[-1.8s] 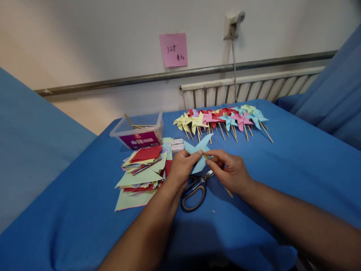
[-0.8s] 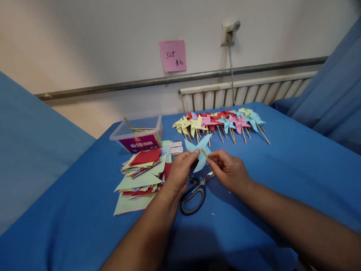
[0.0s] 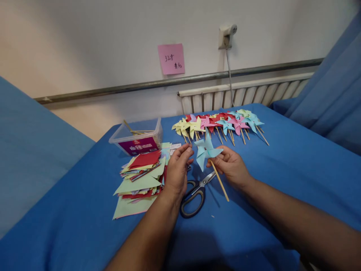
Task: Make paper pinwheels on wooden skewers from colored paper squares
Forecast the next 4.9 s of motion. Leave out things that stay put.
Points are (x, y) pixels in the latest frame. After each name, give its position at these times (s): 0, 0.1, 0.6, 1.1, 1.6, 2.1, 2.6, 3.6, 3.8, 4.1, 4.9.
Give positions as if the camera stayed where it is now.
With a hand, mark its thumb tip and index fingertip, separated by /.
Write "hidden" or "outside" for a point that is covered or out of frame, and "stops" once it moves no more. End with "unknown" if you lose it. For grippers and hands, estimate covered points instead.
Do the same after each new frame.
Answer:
light blue paper pinwheel on wooden skewer: (207, 152) (207, 152) (202, 157) (204, 161) (208, 163) (209, 164) (209, 165) (207, 163) (210, 164) (206, 162) (206, 161)
left hand: (191, 149)/(190, 145) (194, 150)/(195, 147) (202, 154)/(200, 155) (207, 158)/(206, 157) (208, 159)/(209, 160) (210, 160)/(211, 161) (211, 161)/(213, 163) (209, 160)/(209, 160) (211, 162)/(211, 162) (206, 159)/(207, 159) (207, 159)/(206, 160)
right hand: (210, 156)/(212, 156) (210, 157)/(210, 156) (205, 164)/(206, 164) (209, 158)/(211, 160) (213, 152)/(208, 152) (212, 153)/(212, 157) (215, 150)/(214, 156) (213, 160)/(209, 155) (208, 164)/(209, 158) (213, 158)/(208, 155) (214, 152)/(210, 156)

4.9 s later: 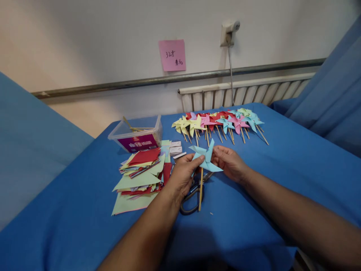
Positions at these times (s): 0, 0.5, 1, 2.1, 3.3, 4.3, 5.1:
right hand: (214, 150)/(210, 154) (209, 156)/(210, 160) (218, 145)/(215, 150) (203, 165)/(205, 154) (204, 167)/(206, 149) (206, 158)/(210, 150) (210, 157)/(210, 150)

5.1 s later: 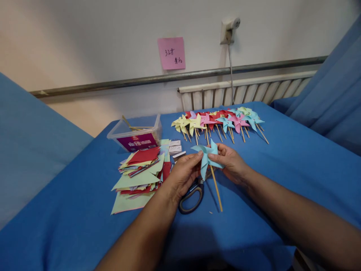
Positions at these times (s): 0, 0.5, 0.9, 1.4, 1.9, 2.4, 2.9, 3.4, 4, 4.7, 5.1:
light blue paper pinwheel on wooden skewer: (207, 157) (198, 153) (191, 150) (193, 152) (192, 151) (190, 147) (188, 145) (188, 145) (188, 145) (188, 144) (189, 142)
left hand: (205, 152)/(208, 158) (197, 150)/(196, 151) (191, 147)/(188, 149) (192, 149)/(189, 152) (191, 149)/(187, 152) (188, 146)/(185, 150) (188, 146)/(184, 147) (187, 146)/(183, 147) (187, 146)/(184, 149) (188, 146)/(186, 147) (189, 146)/(186, 147)
right hand: (210, 156)/(210, 149) (212, 148)/(208, 152) (198, 172)/(202, 171) (200, 162)/(202, 162) (199, 166)/(201, 167) (195, 175)/(200, 174) (195, 174)/(200, 173) (193, 174)/(200, 173) (194, 173)/(200, 173) (196, 171)/(201, 171) (199, 167)/(203, 169)

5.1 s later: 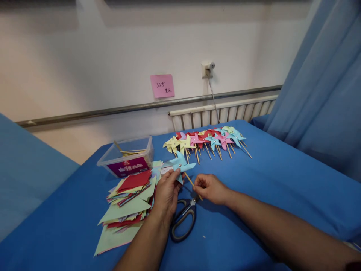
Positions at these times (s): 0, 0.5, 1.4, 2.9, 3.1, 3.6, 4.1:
light blue paper pinwheel on wooden skewer: (180, 166) (243, 134) (241, 139) (245, 142) stops
left hand: (181, 169)/(179, 170) (186, 172)/(185, 171) (192, 176)/(191, 174) (189, 180)/(189, 180) (190, 180)/(190, 181) (195, 183)/(196, 182) (178, 171)/(177, 170)
right hand: (193, 189)/(196, 190) (251, 151)/(251, 153) (255, 154)/(255, 156) (191, 178)/(186, 179) (191, 177)/(188, 179) (195, 180)/(190, 180) (194, 178)/(190, 179)

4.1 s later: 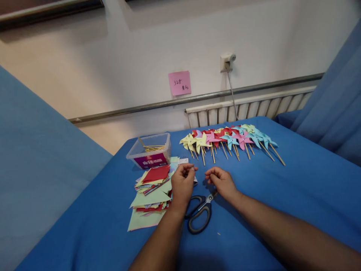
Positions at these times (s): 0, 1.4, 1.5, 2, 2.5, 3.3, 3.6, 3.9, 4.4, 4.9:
red paper square: (157, 174) (157, 174) (157, 174) (157, 174) (160, 172) (158, 172) (149, 168) (148, 166) (202, 175) (201, 176)
left hand: (195, 168)/(194, 166) (202, 179)/(206, 177) (203, 179)/(207, 177) (168, 174)/(161, 166) (166, 175)/(161, 176) (160, 174)/(161, 177) (145, 169)/(143, 169) (142, 167)/(136, 168) (194, 169)/(194, 169) (195, 172)/(193, 175)
right hand: (209, 175)/(206, 175) (207, 181)/(205, 184) (207, 181)/(205, 185) (207, 187)/(201, 189) (206, 186)/(202, 187) (206, 187)/(203, 187) (206, 186)/(203, 187) (206, 178)/(203, 175) (206, 170)/(207, 172) (209, 170)/(209, 178)

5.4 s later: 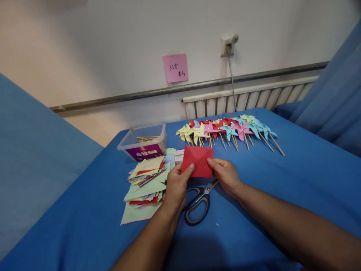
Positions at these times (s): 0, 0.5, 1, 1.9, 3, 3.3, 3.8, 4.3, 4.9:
red paper square: (197, 162) (190, 163) (188, 165) (192, 166) (193, 165) (201, 173) (204, 174) (201, 169) (187, 169)
left hand: (195, 165)/(194, 162) (192, 163)/(192, 163) (190, 164)/(191, 159) (200, 171)/(199, 168) (200, 168)/(199, 166) (203, 175)/(203, 171) (204, 175)/(203, 172) (204, 171)/(203, 173) (192, 166)/(191, 165)
right hand: (208, 160)/(206, 169) (202, 168)/(203, 182) (202, 177)/(197, 172) (205, 171)/(206, 175) (205, 171)/(205, 175) (208, 164)/(208, 154) (203, 171)/(205, 166) (205, 168)/(206, 163) (204, 183)/(196, 177)

